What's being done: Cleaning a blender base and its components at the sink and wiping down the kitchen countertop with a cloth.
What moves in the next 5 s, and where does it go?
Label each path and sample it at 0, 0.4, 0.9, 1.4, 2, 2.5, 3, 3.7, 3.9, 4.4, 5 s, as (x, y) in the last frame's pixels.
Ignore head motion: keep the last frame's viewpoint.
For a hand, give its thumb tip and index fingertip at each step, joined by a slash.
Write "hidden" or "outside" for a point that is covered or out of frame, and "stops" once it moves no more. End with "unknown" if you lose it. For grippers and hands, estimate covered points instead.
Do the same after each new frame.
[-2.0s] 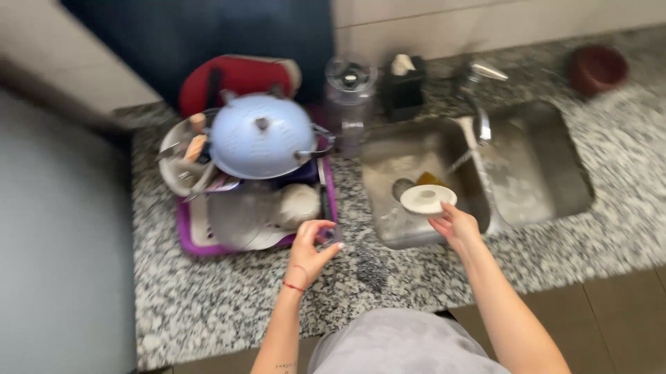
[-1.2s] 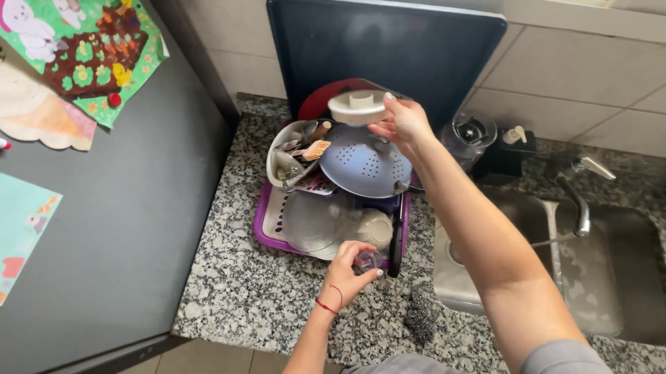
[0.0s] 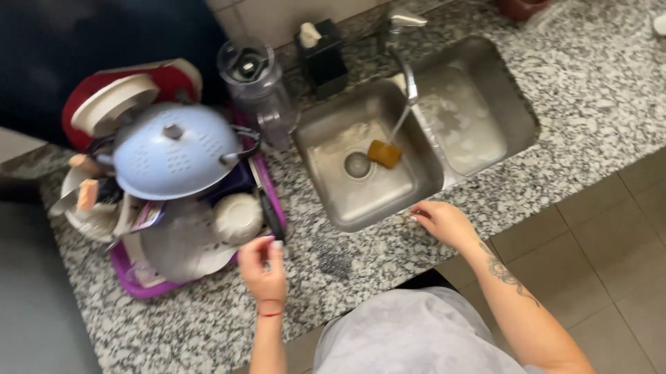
brown clay bowl: (522, 7) (522, 7) (522, 7) (522, 7) (522, 7) (439, 118) (379, 130) (391, 128) (402, 118) (360, 138) (392, 135)
left hand: (273, 242)/(270, 237) (371, 176)/(360, 166) (352, 171)/(346, 171) (377, 170)/(371, 169) (444, 134)/(438, 132) (411, 152)/(407, 151) (363, 118)/(366, 127) (384, 115)/(368, 102) (413, 113)/(395, 101) (347, 135)/(355, 148) (361, 141)/(373, 138)
right hand: (416, 219)/(415, 213) (483, 173)/(479, 169) (599, 113)/(590, 109) (613, 122)/(609, 114) (568, 10)/outside (458, 95)/(448, 98) (390, 95)/(380, 97) (404, 104)/(391, 112) (407, 108)/(394, 117) (357, 132)/(365, 132) (419, 148)/(410, 148)

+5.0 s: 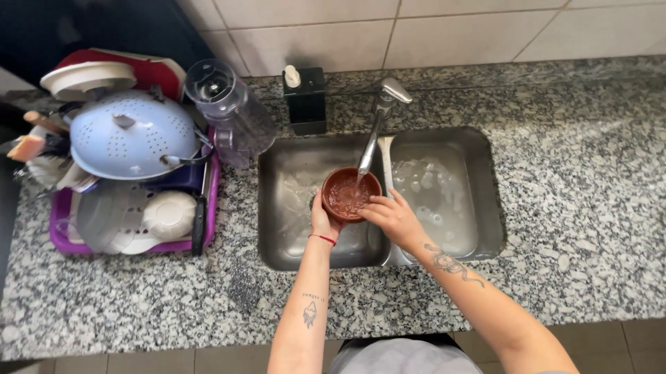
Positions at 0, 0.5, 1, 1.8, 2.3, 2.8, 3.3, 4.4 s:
brown clay bowl: (351, 193) (339, 204) (301, 203) (190, 208) (141, 220) (154, 219) stops
clear plastic bowl: (109, 218) (109, 218) (109, 218) (100, 207) stops
orange cloth: outside outside outside outside outside outside outside (664, 241)
left hand: (320, 186)/(337, 187) (341, 222)/(327, 203) (264, 223)/(260, 212) (87, 246)/(65, 209) (86, 249)/(55, 211) (125, 257)/(69, 224) (140, 260)/(116, 241) (346, 240)/(347, 234)
right hand: (370, 216)/(360, 212) (359, 206)/(352, 201) (333, 208)/(322, 203) (209, 202)/(204, 200) (107, 256)/(124, 210) (144, 249)/(150, 208) (274, 252)/(278, 235) (631, 226)/(633, 227)

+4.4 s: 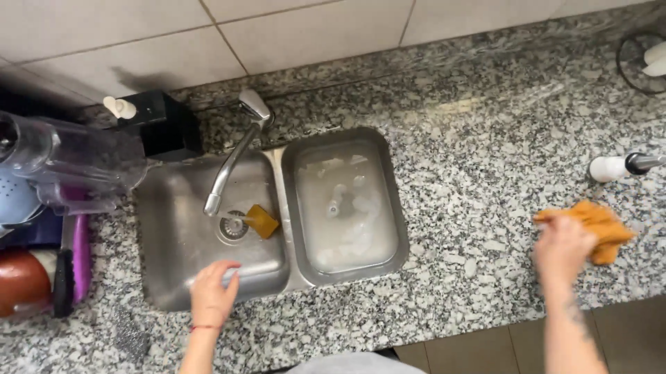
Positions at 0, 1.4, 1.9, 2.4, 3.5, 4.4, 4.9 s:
orange cloth: (591, 228) (327, 224) (325, 254) (221, 242) (163, 174) (149, 279) (165, 186)
steel wool scourer: (131, 341) (131, 341) (131, 341) (82, 349) (89, 346) (86, 346) (84, 345)
left hand: (237, 275)/(239, 267) (250, 280)/(253, 276) (177, 309)/(179, 299) (91, 343)/(87, 331) (100, 339)/(97, 334) stops
right hand: (547, 222)/(551, 222) (355, 242)/(353, 231) (341, 255)/(347, 237) (280, 214)/(282, 208) (229, 163)/(229, 155) (231, 268)/(224, 272) (237, 186)/(223, 179)

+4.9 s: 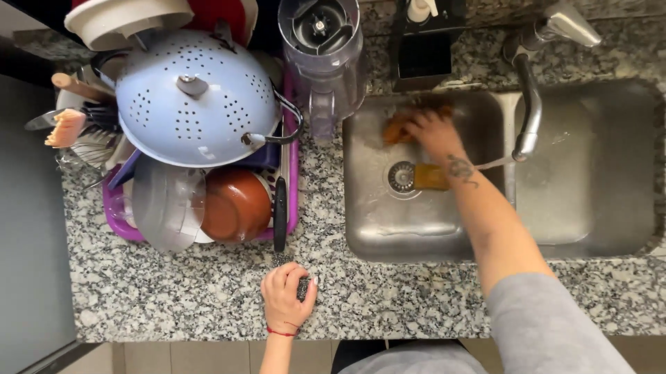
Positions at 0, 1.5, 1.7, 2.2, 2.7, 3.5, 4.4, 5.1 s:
orange cloth: (411, 124) (368, 229) (359, 169) (469, 105) (484, 222) hidden (477, 180) (465, 187)
steel wool scourer: (302, 288) (301, 289) (301, 289) (299, 289) (297, 286) (298, 265) stops
left hand: (311, 281)/(306, 276) (308, 284)/(304, 280) (309, 282)/(304, 279) (308, 281)/(304, 279) (309, 287)/(302, 282) (484, 136)/(486, 130) (471, 160)/(456, 172) (461, 170)/(450, 179)
right hand: (421, 136)/(406, 125) (376, 229)/(372, 228) (377, 177)/(364, 170) (469, 112)/(465, 115) (489, 241)/(482, 232) (446, 160)/(466, 161) (555, 95)/(551, 92) (579, 22)/(569, 14)

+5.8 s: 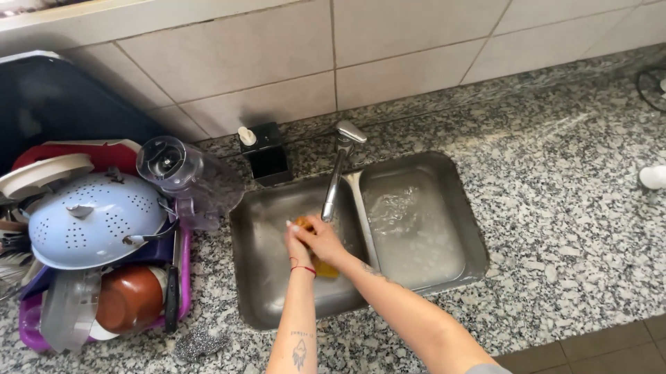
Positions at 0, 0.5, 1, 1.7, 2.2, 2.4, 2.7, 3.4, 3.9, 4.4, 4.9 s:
orange cloth: (304, 225) (336, 217) (332, 227) (327, 240) (323, 235) (331, 238) (340, 235) (303, 237) (331, 224) (316, 233) (296, 232)
left hand: (297, 220)/(298, 220) (309, 209)/(317, 208) (324, 211)/(329, 208) (318, 222)/(319, 223) (316, 227)/(309, 211) (314, 230)/(306, 207) (328, 223)/(323, 218) (290, 225)/(278, 212) (322, 228)/(327, 224) (304, 218)/(308, 217) (224, 224)/(229, 223)
right hand: (293, 229)/(299, 223) (330, 204)/(340, 203) (306, 208)/(313, 223) (323, 199)/(324, 215) (326, 230)/(330, 226) (333, 221)/(332, 222) (347, 205)/(339, 209) (323, 231)/(325, 223) (325, 243)/(328, 220) (312, 244)/(316, 231) (358, 217)/(355, 212)

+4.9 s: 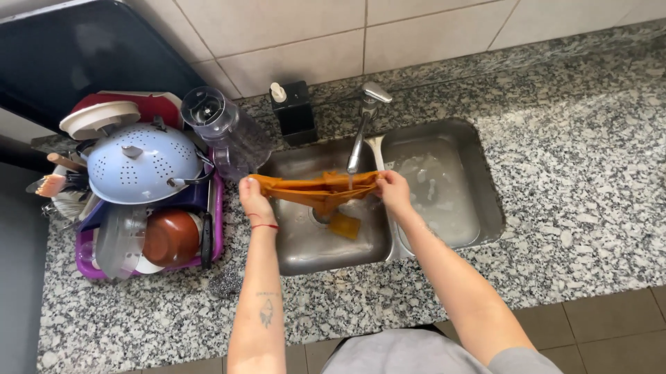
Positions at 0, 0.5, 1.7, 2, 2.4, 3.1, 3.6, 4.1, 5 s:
orange cloth: (318, 190) (309, 206) (369, 178) (344, 192) (320, 188) (314, 219) (297, 204) (307, 219) hidden
left hand: (252, 178)/(256, 178) (337, 184)/(332, 184) (367, 198)/(359, 190) (339, 202)/(334, 179) (314, 199)/(299, 185) (307, 210)/(308, 207) (306, 219)/(305, 215) (317, 233)/(310, 229) (296, 223)/(299, 226)
right hand: (377, 180)/(375, 175) (344, 208)/(347, 186) (371, 175)/(379, 163) (346, 216)/(353, 182) (330, 194)/(330, 190) (311, 238)/(315, 204) (303, 190)/(298, 187) (307, 204)/(307, 205) (296, 240)/(304, 243)

